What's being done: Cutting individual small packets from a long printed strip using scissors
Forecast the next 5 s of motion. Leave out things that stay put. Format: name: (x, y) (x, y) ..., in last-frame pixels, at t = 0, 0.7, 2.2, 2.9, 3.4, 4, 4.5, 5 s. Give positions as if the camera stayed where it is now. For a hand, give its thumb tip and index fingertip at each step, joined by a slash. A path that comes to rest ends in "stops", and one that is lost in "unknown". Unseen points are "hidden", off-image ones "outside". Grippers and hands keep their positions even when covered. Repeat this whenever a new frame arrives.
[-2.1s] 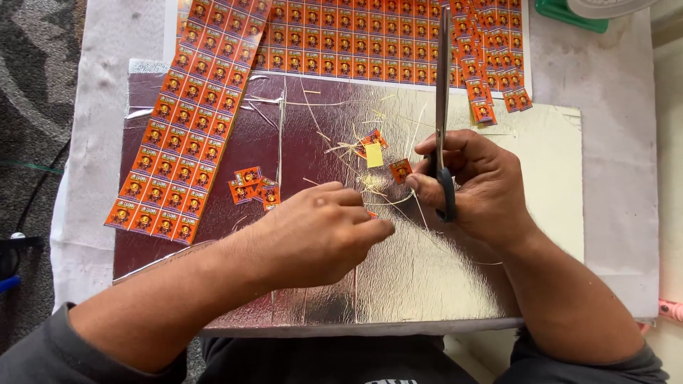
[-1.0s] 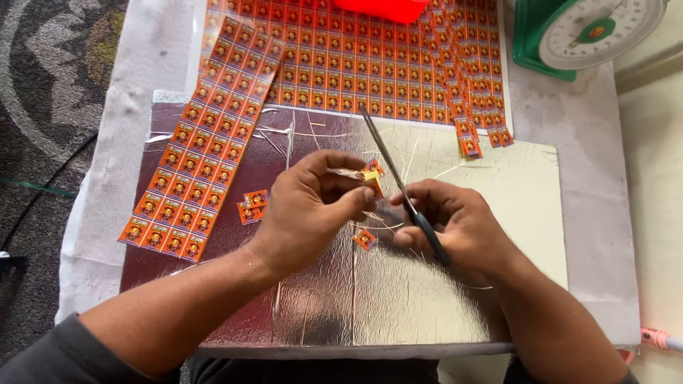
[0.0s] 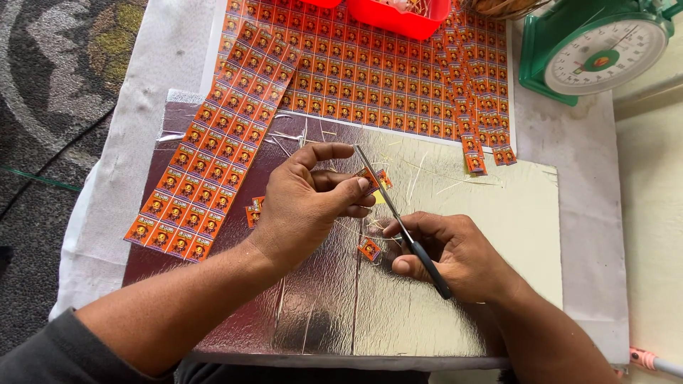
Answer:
black-handled scissors: (401, 225) (401, 225) (401, 222) (400, 221) (400, 220) (399, 220) (400, 220) (412, 212)
right hand: (395, 268)/(384, 235) (395, 268)/(387, 238) (394, 266)/(388, 237) (395, 266)/(388, 236) (396, 266)/(389, 237) (394, 265)/(385, 231) (395, 264)/(386, 232) (401, 256)/(401, 234)

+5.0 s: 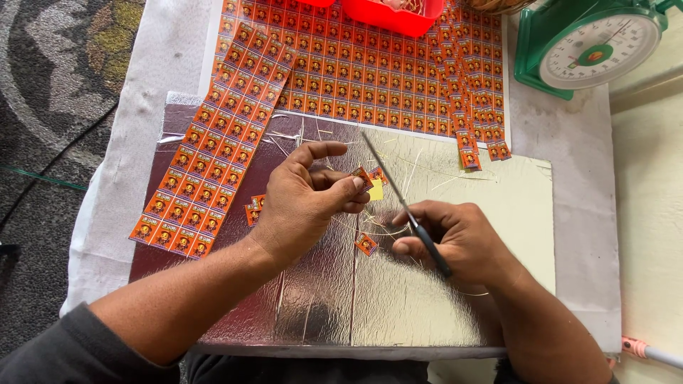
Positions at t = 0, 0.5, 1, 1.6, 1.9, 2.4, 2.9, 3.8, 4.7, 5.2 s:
black-handled scissors: (407, 208) (412, 197) (425, 187) (397, 220) (394, 221) (392, 226) (391, 225) (392, 223) (401, 216) (406, 211)
small orange printed packet: (362, 179) (380, 205) (390, 223) (361, 177) (360, 177) (359, 177) (359, 177) (359, 176) (370, 183) (373, 183)
left hand: (359, 180)/(345, 152) (377, 208)/(380, 193) (388, 230)/(392, 207) (362, 179)/(361, 168) (359, 173)/(360, 170) (355, 169)/(358, 171) (356, 170)/(359, 174) (355, 167)/(358, 171) (370, 186)/(368, 183) (374, 209)/(377, 210)
right hand: (396, 250)/(396, 229) (389, 234)/(395, 207) (396, 225)/(405, 197) (379, 257)/(380, 233) (380, 260)/(379, 235) (377, 266)/(376, 242) (376, 266)/(377, 242) (379, 263)/(379, 237) (394, 252)/(388, 236) (401, 249)/(391, 232)

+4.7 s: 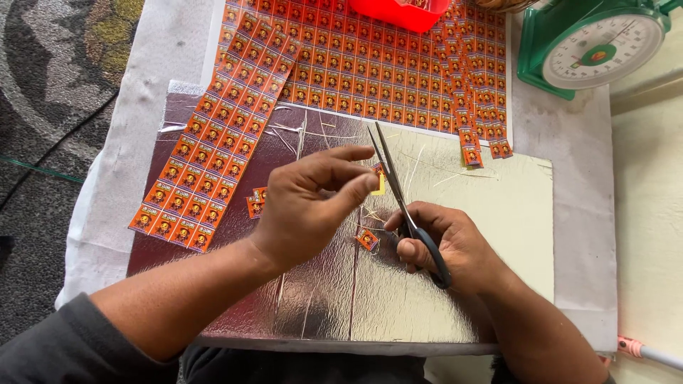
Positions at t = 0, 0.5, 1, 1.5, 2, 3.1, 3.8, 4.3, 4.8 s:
black-handled scissors: (404, 210) (409, 205) (411, 205) (416, 202) (464, 192) (402, 209) (394, 216) stops
small orange printed packet: (376, 175) (378, 175) (380, 175) (383, 176) hidden (363, 166) stops
left hand: (375, 177)/(373, 175) (378, 201)/(382, 203) (385, 209)/(387, 209) (376, 185)/(380, 186) (389, 224)/(392, 221) (360, 159)/(358, 151) (358, 159)/(355, 150) (359, 159)/(356, 155) (362, 161)/(358, 157)
right hand: (396, 246)/(391, 230) (404, 242)/(394, 226) (406, 243)/(396, 227) (409, 239)/(400, 222) (419, 250)/(424, 194) (386, 248)/(385, 218) (380, 255)/(377, 227) stops

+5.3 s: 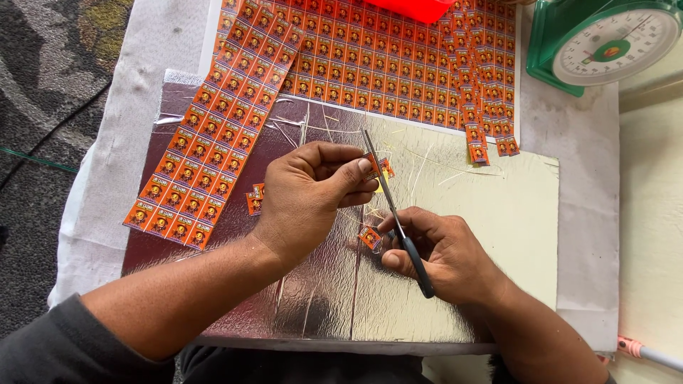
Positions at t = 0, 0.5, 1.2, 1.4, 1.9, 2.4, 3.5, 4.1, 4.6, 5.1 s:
black-handled scissors: (395, 215) (395, 215) (395, 215) (395, 215) (395, 214) (395, 214) (432, 175) (443, 184) (442, 194) (461, 169)
small orange printed packet: (371, 165) (371, 165) (370, 166) (370, 165) (371, 165) (370, 166) (303, 233) (306, 215) (309, 200) (309, 200)
left hand: (368, 161)/(363, 156) (368, 161)/(364, 157) (366, 162)/(363, 157) (367, 162)/(363, 157) (367, 161)/(363, 157) (368, 161)/(364, 156) (300, 226)/(305, 226) (406, 193)/(408, 199) (432, 250)/(439, 228) (382, 240)/(397, 230)
right hand: (381, 258)/(381, 234) (380, 259)/(380, 233) (381, 258)/(381, 233) (380, 258)/(382, 232) (381, 256)/(383, 231) (381, 255)/(383, 230) (412, 208)/(436, 178) (414, 231)/(428, 197) (414, 237)/(427, 205) (430, 209)/(445, 180)

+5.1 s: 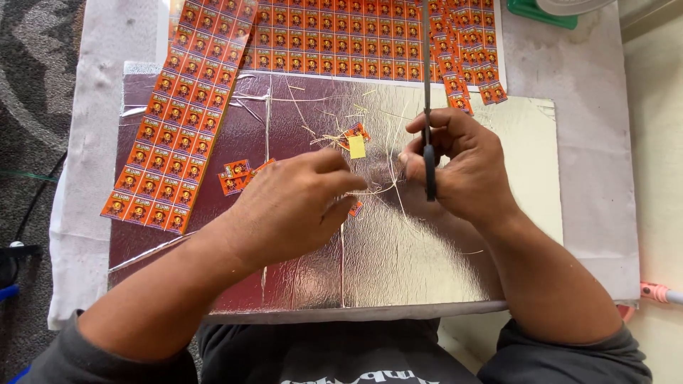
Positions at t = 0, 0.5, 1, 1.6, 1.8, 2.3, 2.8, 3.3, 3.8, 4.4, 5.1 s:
black-handled scissors: (427, 115) (406, 124) (405, 139) (421, 122) (412, 127) (390, 163) (381, 177) (375, 181) stops
small orange printed packet: (354, 208) (356, 208) (360, 189) (355, 159) (346, 142) (338, 138) (329, 128) (333, 134) stops
left hand: (351, 200)/(367, 188) (339, 212)/(359, 205) (356, 190)/(358, 186) (353, 164)/(359, 155) (344, 148)/(345, 132) (336, 137)/(336, 128) (320, 122)/(325, 125) (324, 124)/(324, 132) stops
right hand: (400, 163)/(412, 130) (387, 165)/(394, 139) (383, 183)/(389, 156) (392, 165)/(404, 134) (386, 169)/(393, 137) (375, 206)/(376, 184) (372, 217)/(370, 197) (369, 221)/(366, 200) stops

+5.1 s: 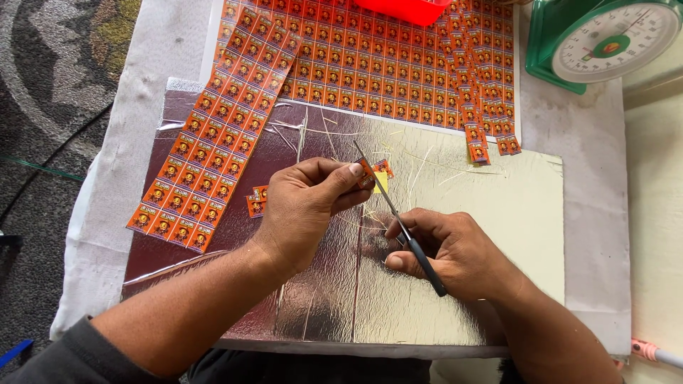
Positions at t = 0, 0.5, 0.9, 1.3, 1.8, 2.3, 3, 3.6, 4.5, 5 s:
black-handled scissors: (398, 219) (399, 218) (399, 218) (399, 217) (398, 218) (404, 213) (448, 181) (440, 197) (410, 215) (399, 222)
small orange printed packet: (364, 173) (364, 174) (364, 174) (364, 173) (364, 174) (363, 174) (395, 214) (393, 221) (363, 174) (363, 177)
left hand: (361, 167)/(360, 173) (361, 167)/(358, 173) (360, 167)/(359, 174) (362, 168)/(359, 174) (362, 168)/(361, 174) (360, 166)/(359, 171) (383, 215)/(400, 200) (384, 223)/(399, 182) (358, 169)/(345, 143) (354, 172)/(336, 138)
right hand: (390, 261)/(388, 240) (389, 261)/(388, 240) (389, 261)/(390, 240) (389, 260)/(389, 238) (390, 259)/(391, 238) (392, 255)/(395, 233) (415, 212)/(426, 187) (400, 231)/(415, 205) (401, 260)/(397, 234) (393, 266)/(390, 243)

